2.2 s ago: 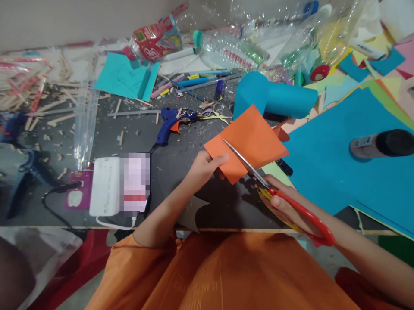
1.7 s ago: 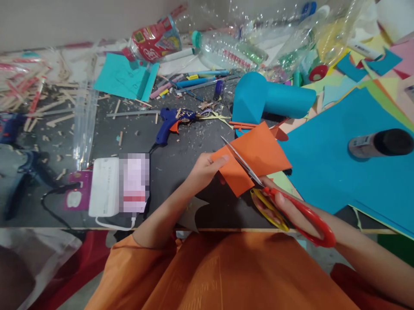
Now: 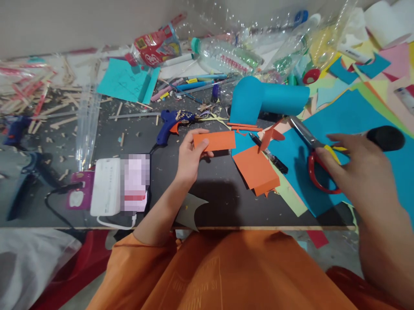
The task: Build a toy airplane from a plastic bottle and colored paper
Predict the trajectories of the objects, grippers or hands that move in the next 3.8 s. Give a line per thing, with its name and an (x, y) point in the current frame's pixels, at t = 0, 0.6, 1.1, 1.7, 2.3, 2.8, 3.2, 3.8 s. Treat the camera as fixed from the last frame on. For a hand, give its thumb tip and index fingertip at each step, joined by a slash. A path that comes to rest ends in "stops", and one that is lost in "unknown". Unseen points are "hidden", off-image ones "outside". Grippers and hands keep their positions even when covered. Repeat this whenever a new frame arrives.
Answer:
small orange paper strip: (215, 141) (201, 134) (192, 129) (177, 122) (183, 126) (207, 130) stops
plastic bottle wrapped in blue paper: (278, 99) (275, 97) (263, 109) (244, 129) (255, 124) (288, 130) stops
left hand: (209, 141)/(206, 134) (202, 136)/(192, 140) (192, 131)/(191, 134) (180, 126)/(182, 125) (187, 128)/(188, 127) (195, 133)/(209, 130) (204, 136)/(212, 131) (203, 138)/(213, 131)
right hand: (313, 150)/(314, 142) (278, 119)/(288, 81) unknown

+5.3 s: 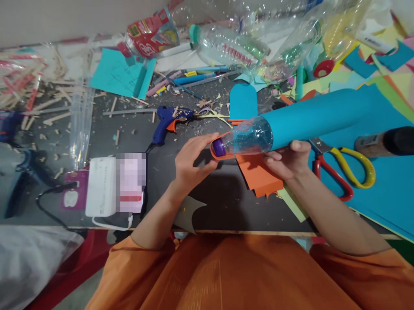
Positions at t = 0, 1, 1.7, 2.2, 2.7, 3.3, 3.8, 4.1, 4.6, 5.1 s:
left hand: (217, 156)/(219, 138) (214, 154)/(218, 138) (219, 156)/(217, 140) (220, 157)/(215, 142) (220, 155)/(213, 140) (211, 144)/(212, 133) (213, 142)/(212, 131) (214, 144)/(213, 133) (213, 146)/(209, 141) (214, 143)/(212, 135)
right hand: (286, 143)/(284, 147) (280, 141)/(279, 149) (277, 143)/(279, 151) (277, 143)/(279, 152) (277, 146)/(273, 151) (276, 144)/(276, 153) (277, 149)/(272, 151) (275, 149)/(270, 152) (272, 151)/(268, 152) (275, 149)/(269, 151)

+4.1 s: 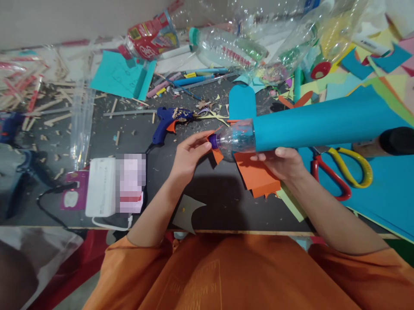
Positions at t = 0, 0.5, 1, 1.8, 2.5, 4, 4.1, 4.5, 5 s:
small orange paper strip: (215, 151) (213, 151) (215, 151) (213, 150) (213, 152) (227, 137) (227, 137) (224, 146) (220, 145)
plastic bottle wrapped in blue paper: (294, 127) (294, 127) (295, 127) (296, 128) (299, 127) (300, 91) (297, 97) (284, 119) (284, 119)
black and silver pen: hidden hidden hidden hidden hidden (276, 150) (276, 150) (269, 141) (279, 142)
left hand: (213, 144)/(212, 134) (212, 147)/(208, 141) (213, 143)/(211, 135) (211, 144)/(211, 136) (212, 145)/(210, 137) (212, 144)/(214, 135) (214, 146)/(216, 137) (219, 156)/(216, 162) (215, 151)/(220, 142)
right hand: (273, 149)/(268, 153) (270, 151)/(266, 153) (273, 149)/(267, 151) (271, 150)/(268, 153) (273, 151)/(265, 150) (301, 98)/(301, 87) unknown

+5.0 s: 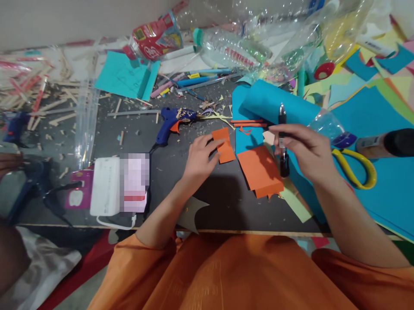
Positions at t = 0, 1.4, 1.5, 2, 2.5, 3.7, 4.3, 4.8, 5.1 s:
small orange paper strip: (223, 146) (232, 154) stops
black and silver pen: (283, 142) (265, 162) (265, 163) (263, 161) (263, 161) (273, 155) stops
left hand: (218, 151)/(223, 142) (234, 163)/(232, 142) (234, 163)/(232, 142) (231, 162)/(231, 142) (231, 162)/(232, 142) stops
right hand: (280, 139)/(266, 129) (235, 158)/(237, 164) (235, 158)/(237, 164) (236, 155)/(236, 164) (237, 154)/(237, 163) (244, 150)/(246, 156) (245, 151)/(247, 157) (245, 152)/(251, 158) (246, 154)/(250, 159)

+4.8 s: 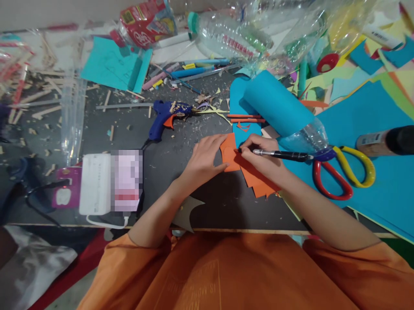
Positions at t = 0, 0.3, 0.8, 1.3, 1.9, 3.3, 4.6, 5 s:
black and silver pen: (273, 154) (273, 155) (265, 159) (269, 157) (271, 157) (276, 153) (267, 158) (265, 161)
left hand: (226, 162)/(228, 137) (226, 162)/(228, 137) (226, 161)/(227, 138) (225, 161)/(227, 136) (225, 161)/(227, 137) (226, 162)/(228, 137) (232, 170)/(228, 138) (231, 170)/(227, 138)
right hand: (243, 149)/(248, 156) (243, 151)/(247, 157) (235, 158)/(237, 164) (239, 159)/(242, 165) (240, 157)/(244, 163) (243, 150)/(247, 157) (235, 152)/(247, 161) (233, 154)/(245, 163)

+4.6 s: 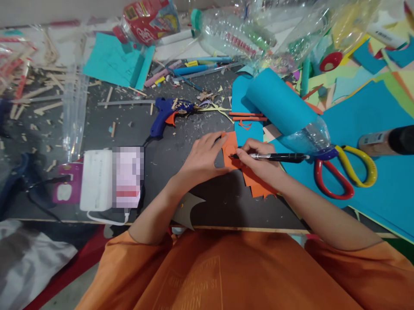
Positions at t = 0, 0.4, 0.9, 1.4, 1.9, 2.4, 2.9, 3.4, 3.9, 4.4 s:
black and silver pen: (269, 157) (266, 159) (265, 159) (264, 158) (266, 154) (265, 154) (276, 151) (270, 149) (272, 149) (275, 145)
left hand: (233, 168)/(229, 136) (232, 168)/(229, 137) (231, 168)/(228, 137) (225, 165)/(228, 137) (225, 168)/(229, 137) (224, 168)/(229, 137) (229, 166)/(228, 135) stops
right hand: (236, 150)/(248, 159) (234, 152)/(246, 161) (233, 154)/(244, 164) (233, 155)/(243, 164) (233, 158)/(244, 166) (235, 159)/(248, 165) (240, 141)/(240, 150) (237, 144)/(249, 157) (239, 144)/(254, 154) (243, 145)/(258, 153)

